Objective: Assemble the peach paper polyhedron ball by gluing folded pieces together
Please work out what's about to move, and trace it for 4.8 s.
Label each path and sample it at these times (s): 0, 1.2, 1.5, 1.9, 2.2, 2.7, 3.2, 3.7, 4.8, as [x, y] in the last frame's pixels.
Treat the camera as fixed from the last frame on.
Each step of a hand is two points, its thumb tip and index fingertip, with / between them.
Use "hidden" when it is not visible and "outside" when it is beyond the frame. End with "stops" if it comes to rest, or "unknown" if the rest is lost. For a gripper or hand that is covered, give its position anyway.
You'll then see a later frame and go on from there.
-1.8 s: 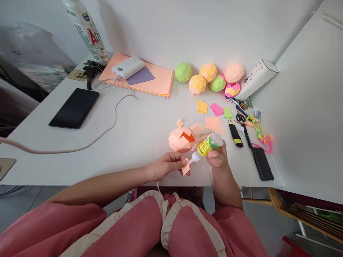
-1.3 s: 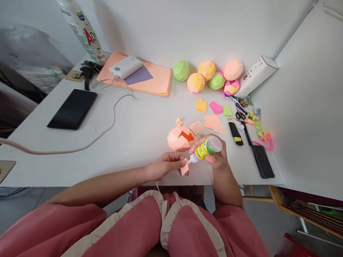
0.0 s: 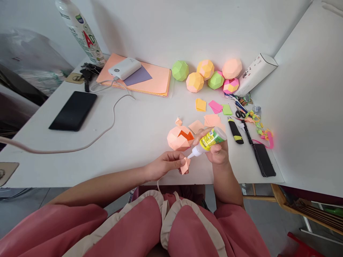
glue bottle with yellow label: [208, 141] [213, 137] [228, 120] [217, 121] [208, 129] stops
folded peach paper piece: [185, 166] [183, 160] [181, 158] [180, 143] [181, 146] [180, 147] [198, 129] [196, 129] [189, 136]
left hand: [188, 161]/[183, 172] [183, 157]/[184, 167] [181, 160]/[184, 165] [178, 149]/[181, 153] [180, 154]/[182, 158] [181, 154]/[187, 156] [176, 145]/[172, 118] [178, 152]/[177, 120] [174, 139]/[175, 123]
right hand: [216, 147]/[201, 140] [231, 130]/[208, 130] [231, 123]/[232, 118] [212, 124]/[220, 122] [205, 131]/[208, 132] [185, 159]/[185, 154] [200, 126]/[199, 128] [198, 129]/[193, 125] [193, 133]/[190, 135]

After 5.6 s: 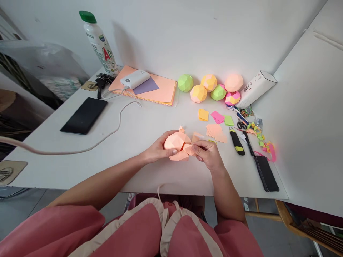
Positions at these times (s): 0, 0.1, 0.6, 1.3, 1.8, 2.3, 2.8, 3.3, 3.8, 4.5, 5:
unfinished peach paper polyhedron ball: [177, 146] [177, 146] [178, 146] [179, 147] [179, 149] [179, 149] [178, 147] [179, 147] [180, 150] stops
folded peach paper piece: [188, 149] [188, 149] [187, 150] [187, 151] [187, 153] [186, 155] [186, 154] [187, 155] stops
left hand: [177, 151]/[180, 133] [177, 151]/[180, 133] [177, 152]/[180, 133] [177, 152]/[180, 135] [177, 154]/[180, 135] [177, 157]/[180, 135] [177, 156]/[179, 132] [177, 160]/[180, 133] [179, 166]/[183, 138] [181, 169]/[183, 139] [181, 168]/[183, 140]
right hand: [191, 146]/[189, 148] [191, 147]/[189, 149] [190, 147]/[189, 150] [190, 149]/[188, 150] [188, 150]/[187, 152] [189, 151]/[192, 154] [192, 151]/[193, 150] [189, 152]/[192, 154] [187, 153]/[191, 155] [185, 154]/[191, 157] [189, 150]/[192, 154]

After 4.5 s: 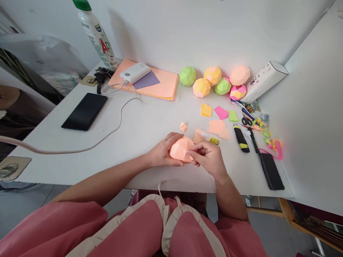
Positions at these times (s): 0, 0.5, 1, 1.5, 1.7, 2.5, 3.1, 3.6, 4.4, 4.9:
unfinished peach paper polyhedron ball: [182, 149] [182, 149] [179, 141] [181, 144] [181, 145] [182, 147] [182, 148] [181, 149] [184, 153] [184, 155]
folded peach paper piece: [189, 155] [189, 154] [186, 150] [184, 150] [183, 149] [183, 148] [183, 148] [185, 152] [188, 156] [189, 158]
left hand: [183, 166]/[185, 136] [183, 165]/[185, 136] [180, 154]/[177, 129] [173, 139]/[180, 129] [175, 142]/[183, 131] [177, 147]/[186, 136] [178, 150]/[186, 136] [181, 167]/[186, 131] [186, 172]/[190, 140] [188, 174]/[190, 140]
right hand: [187, 151]/[193, 155] [191, 148]/[195, 151] [190, 153]/[191, 149] [187, 148]/[187, 151] [186, 148]/[187, 151] [184, 148]/[185, 151] [183, 148]/[185, 152] [183, 155]/[188, 159] [188, 150]/[192, 155] [189, 152]/[194, 158]

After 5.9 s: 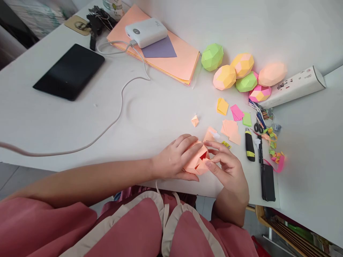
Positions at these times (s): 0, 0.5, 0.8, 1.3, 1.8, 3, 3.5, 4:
unfinished peach paper polyhedron ball: [197, 159] [196, 159] [195, 159] [194, 157] [192, 153] [192, 152] [190, 151] [189, 147]
folded peach paper piece: [202, 166] [200, 164] [199, 162] [199, 161] [199, 157] [206, 152] [205, 149] [202, 144]
left hand: [200, 184]/[207, 146] [199, 185]/[207, 146] [199, 183]/[207, 146] [198, 183]/[207, 145] [196, 176]/[204, 142] [192, 169]/[203, 142] [192, 160]/[201, 140] [185, 137]/[196, 130]
right hand: [207, 161]/[208, 169] [203, 160]/[205, 167] [199, 157]/[202, 165] [197, 157]/[199, 165] [196, 152]/[196, 159] [220, 143]/[204, 144] [216, 140]/[204, 143] [208, 144]/[201, 141]

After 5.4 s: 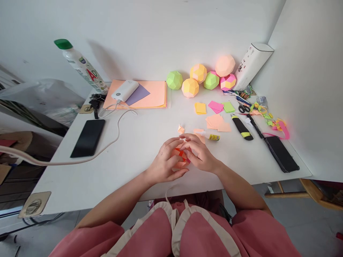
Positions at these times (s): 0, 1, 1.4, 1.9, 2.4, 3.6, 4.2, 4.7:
glue bottle with yellow label: [212, 137] [212, 137] [212, 137] [211, 135] [202, 134] [204, 129] [210, 136] [205, 148]
flat peach paper square: [199, 135] [199, 135] [199, 135] [199, 135] [187, 136] [174, 135] stops
left hand: [186, 166]/[184, 161] [176, 157]/[177, 159] [175, 154]/[177, 145] [176, 155]/[187, 143] [158, 133]/[168, 130] [173, 148]/[179, 139] [179, 152]/[181, 155] [180, 151]/[183, 157]
right hand: [186, 150]/[180, 153] [184, 153]/[179, 156] [185, 151]/[183, 155] [208, 135]/[206, 128] [201, 136]/[196, 130] [201, 133]/[206, 124] [215, 136]/[211, 129] [203, 159]/[206, 141]

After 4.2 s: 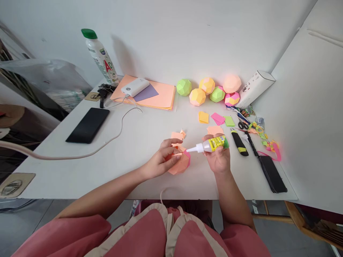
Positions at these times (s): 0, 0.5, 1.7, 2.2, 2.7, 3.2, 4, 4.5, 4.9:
glue bottle with yellow label: [212, 145] [206, 156] [205, 160] [205, 159] [203, 163] [204, 163] [205, 160] stops
right hand: [218, 146]/[213, 139] [204, 165]/[207, 149] [199, 175]/[206, 155] [199, 173]/[205, 155] [198, 177]/[204, 158] [197, 176]/[204, 157] [199, 175]/[205, 156] [200, 171]/[206, 153] [200, 172]/[206, 153]

